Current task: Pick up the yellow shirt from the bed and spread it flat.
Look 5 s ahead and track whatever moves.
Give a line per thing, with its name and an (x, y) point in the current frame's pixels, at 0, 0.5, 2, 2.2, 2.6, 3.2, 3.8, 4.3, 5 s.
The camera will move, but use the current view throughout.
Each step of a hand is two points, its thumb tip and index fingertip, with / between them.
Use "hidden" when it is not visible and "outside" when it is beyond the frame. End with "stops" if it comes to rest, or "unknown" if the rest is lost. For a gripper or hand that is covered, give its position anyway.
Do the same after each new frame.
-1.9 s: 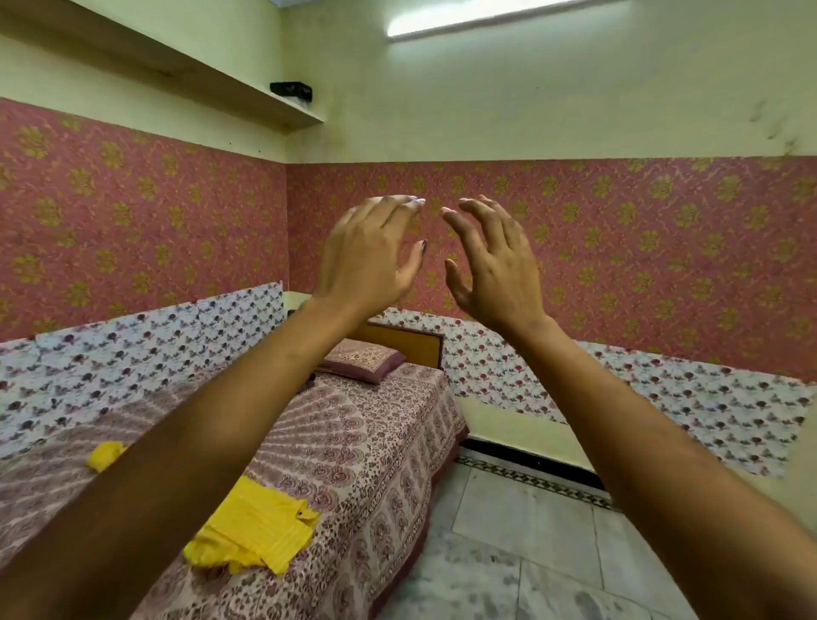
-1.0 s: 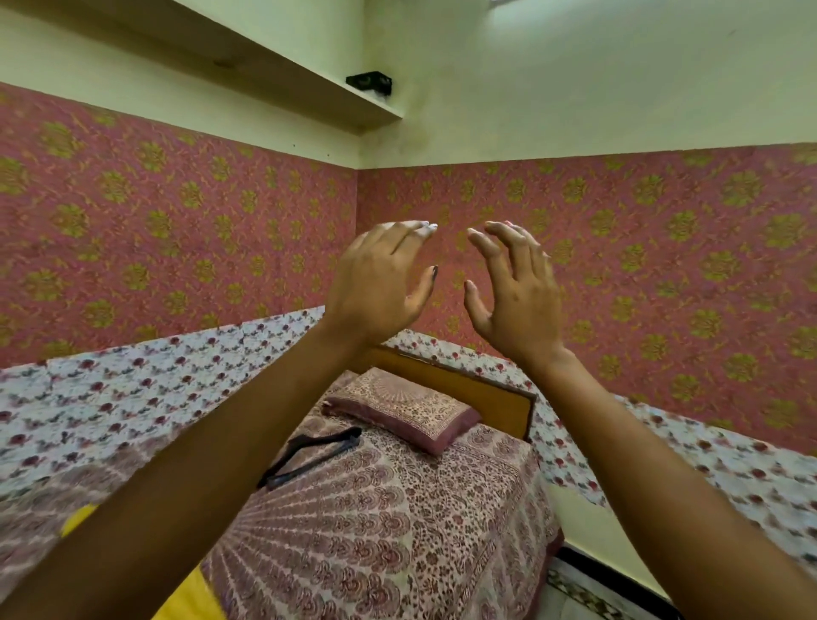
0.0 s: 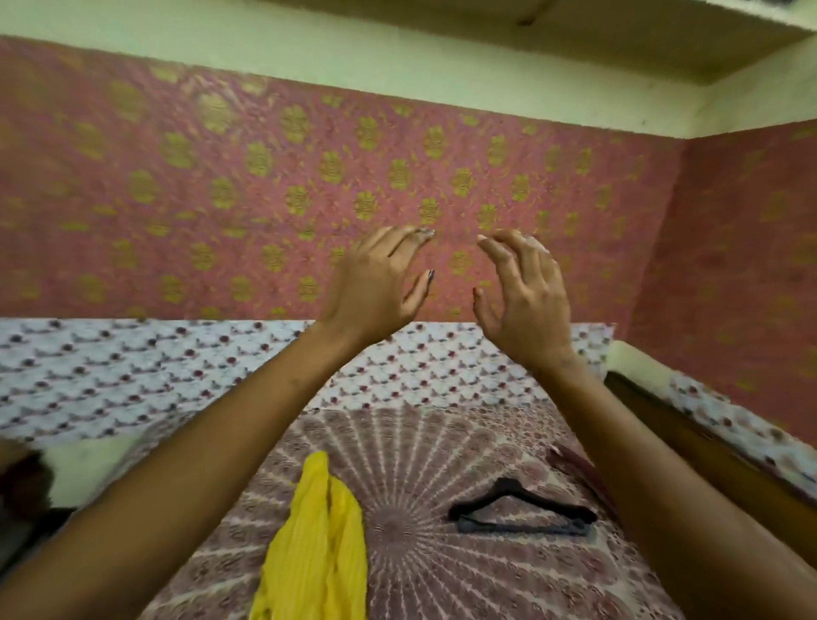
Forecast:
yellow striped shirt: (314, 556) (314, 556) (314, 556) (314, 556) (313, 523) (312, 483) (344, 410) (291, 430) (334, 436)
left hand: (430, 268)/(425, 232) (356, 267)/(348, 234) (314, 558)/(310, 550) (319, 516)/(320, 506) (327, 492)/(321, 492) (297, 456)/(299, 463) (308, 363)/(298, 374) (277, 294)/(271, 297) (217, 321)/(215, 331)
right hand: (480, 283)/(486, 237) (397, 283)/(401, 241) (347, 579)/(346, 552) (347, 534)/(348, 517) (335, 516)/(341, 512) (356, 481)/(356, 479) (383, 389)/(389, 396) (380, 313)/(403, 324) (377, 278)/(390, 278)

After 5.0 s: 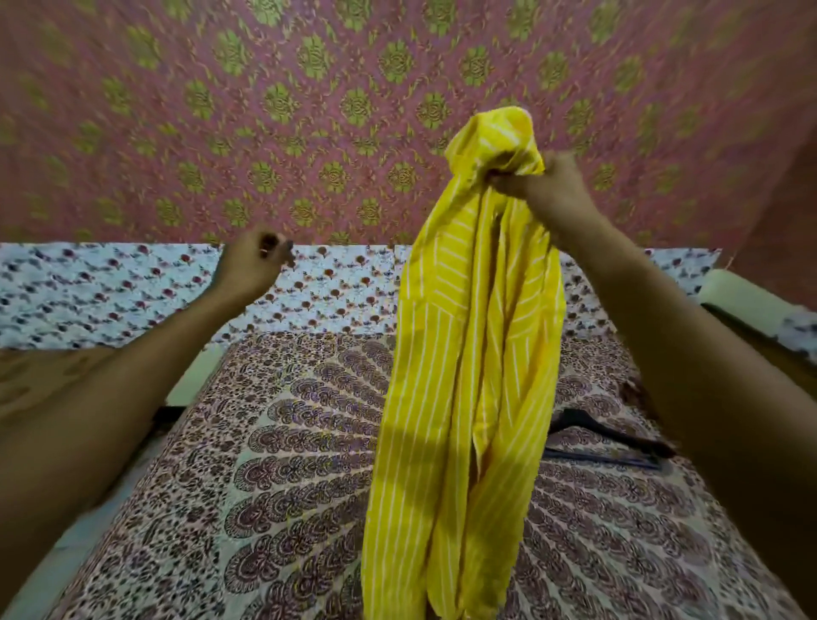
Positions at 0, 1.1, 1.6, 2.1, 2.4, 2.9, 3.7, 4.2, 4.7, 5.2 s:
yellow striped shirt: (466, 371) (435, 388) (419, 475) (417, 473) (415, 539) (404, 556) (405, 558) (414, 557) (422, 548) (415, 554)
left hand: (297, 238)/(296, 249) (414, 343)/(399, 300) unknown
right hand: (482, 182)/(492, 184) (479, 263)/(482, 283) (526, 377)/(517, 393) (467, 380)/(481, 366) (463, 511)/(472, 496) (489, 534)/(484, 551) outside outside outside outside

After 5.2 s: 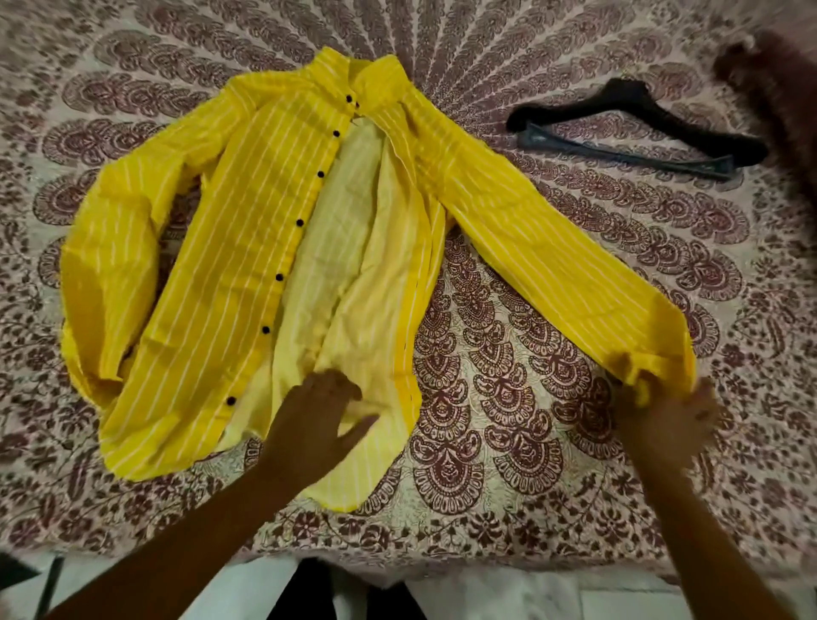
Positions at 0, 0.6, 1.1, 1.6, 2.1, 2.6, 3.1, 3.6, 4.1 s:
yellow striped shirt: (313, 262) (290, 261) (289, 269) (281, 277) (304, 293) (283, 302) (292, 295) (266, 293) (261, 297)
left hand: (374, 412)/(357, 400) (284, 392)/(275, 379) (226, 365)/(238, 385) (205, 379)/(209, 363) (228, 455)/(212, 412) (196, 432)/(211, 449) (223, 400)/(221, 367) (107, 525)/(92, 514) (95, 478)/(76, 473)
right hand: (614, 381)/(641, 382) (338, 425)/(363, 400) (422, 444)/(421, 425) (405, 404)/(404, 402) (445, 452)/(450, 463) (191, 487)/(254, 413) (290, 426)/(304, 415) (181, 505)/(198, 436) (399, 461)/(391, 472)

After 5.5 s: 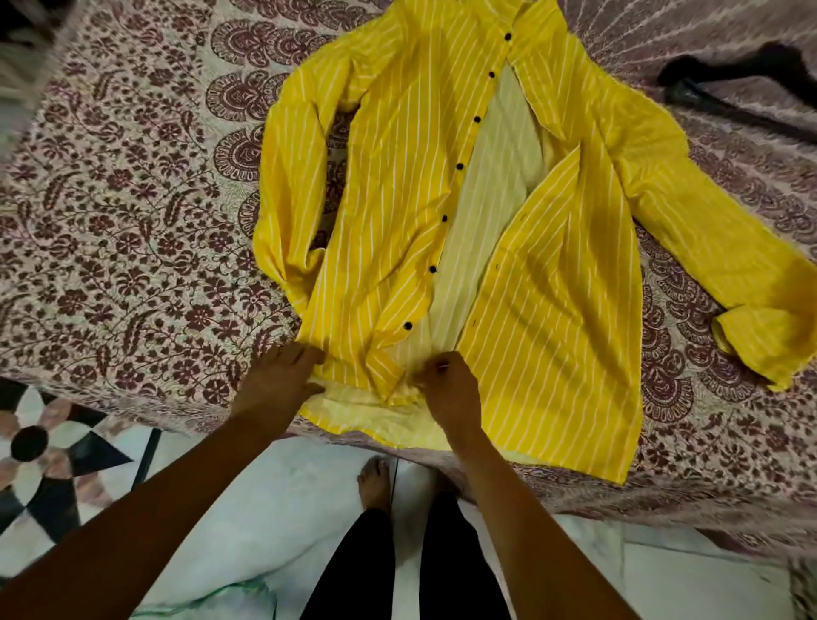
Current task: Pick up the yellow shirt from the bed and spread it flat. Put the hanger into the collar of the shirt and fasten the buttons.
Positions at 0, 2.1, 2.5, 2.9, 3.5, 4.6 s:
yellow striped shirt: (479, 230) (442, 188) (430, 174) (464, 209) (453, 224) (450, 230)
left hand: (312, 404)/(316, 373) (198, 164)/(216, 147) (242, 49)/(231, 32) (278, 129)/(283, 118) (291, 265)/(293, 261) (294, 374)/(253, 322)
right hand: (416, 360)/(426, 363) (311, 188)/(325, 172) (297, 184)/(316, 158) (445, 238)/(464, 244) (437, 289)/(458, 278) (534, 419)/(587, 403)

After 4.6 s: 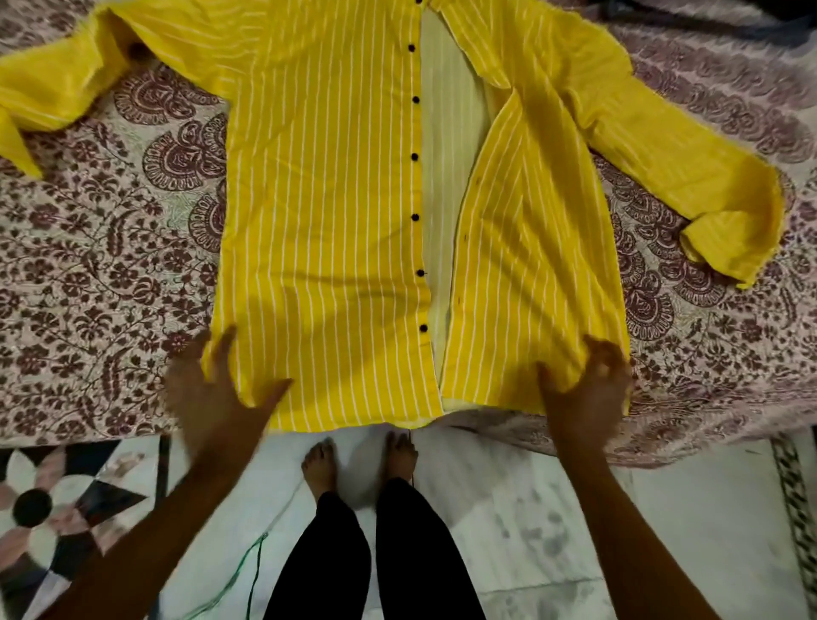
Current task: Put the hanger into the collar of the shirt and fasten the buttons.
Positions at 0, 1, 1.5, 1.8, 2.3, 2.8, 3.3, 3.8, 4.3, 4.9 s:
yellow striped shirt: (415, 198) (405, 200) (401, 217) (402, 232) (402, 230) (387, 236) (387, 231) (400, 232) stops
left hand: (292, 379)/(236, 337) (408, 356)/(407, 347) (428, 338)/(421, 326) (423, 218)/(418, 218) (435, 40)/(439, 35) (426, 7)/outside (421, 3)/outside (412, 35)/(413, 10) (433, 33)/(429, 10) (431, 221)/(422, 200)
right hand: (533, 367)/(580, 340) (440, 416)/(441, 415) (550, 358)/(550, 336) (478, 260)/(474, 249) (482, 137)/(479, 125) (469, 72)/(466, 68) (406, 138)/(422, 115) (396, 176)/(409, 146) (396, 177)/(412, 145) (426, 273)/(431, 247)

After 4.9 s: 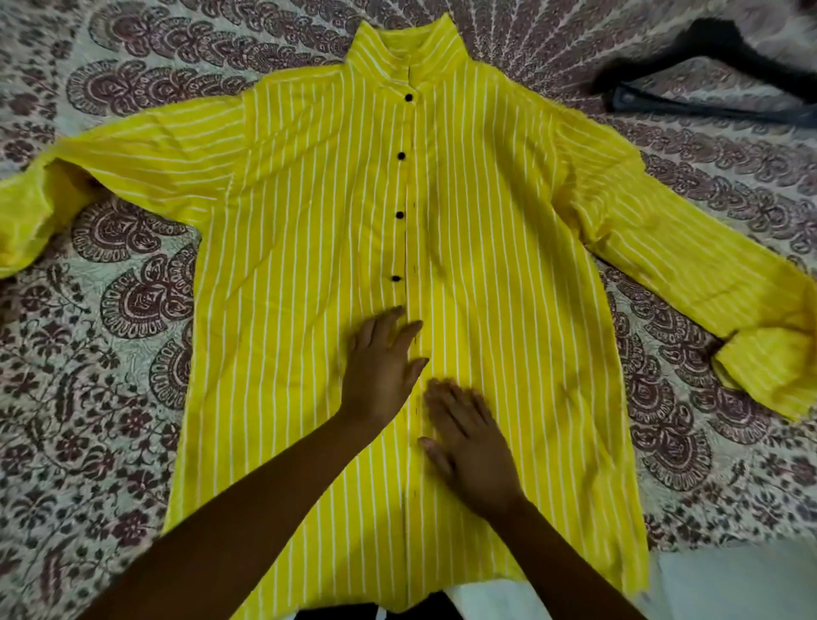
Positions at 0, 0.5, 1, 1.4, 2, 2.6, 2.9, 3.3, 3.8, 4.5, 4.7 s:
yellow striped shirt: (402, 313) (388, 287) (389, 288) (390, 294) (397, 302) stops
black plastic hanger: (712, 73) (712, 73) (712, 73) (712, 73) (712, 73) (712, 73) (712, 73) (712, 73) (712, 73) (636, 90) (585, 84)
left hand: (426, 358)/(416, 328) (398, 402)/(409, 383) (380, 485)/(380, 480) (436, 566)/(413, 556) (467, 481)/(426, 377) (286, 248)/(258, 211) (311, 176)/(287, 151) (442, 230)/(418, 181) (511, 173)/(473, 160) (620, 28)/(616, 39) (547, 31)/(557, 21)
right hand: (421, 430)/(427, 388) (634, 441)/(634, 440) (619, 510)/(631, 530) (605, 538)/(659, 506) (530, 421)/(568, 383) (430, 286)/(462, 245) (397, 253)/(427, 204) (498, 190)/(519, 155) (563, 147)/(562, 140) (649, 77)/(641, 66) (687, 36)/(699, 18)

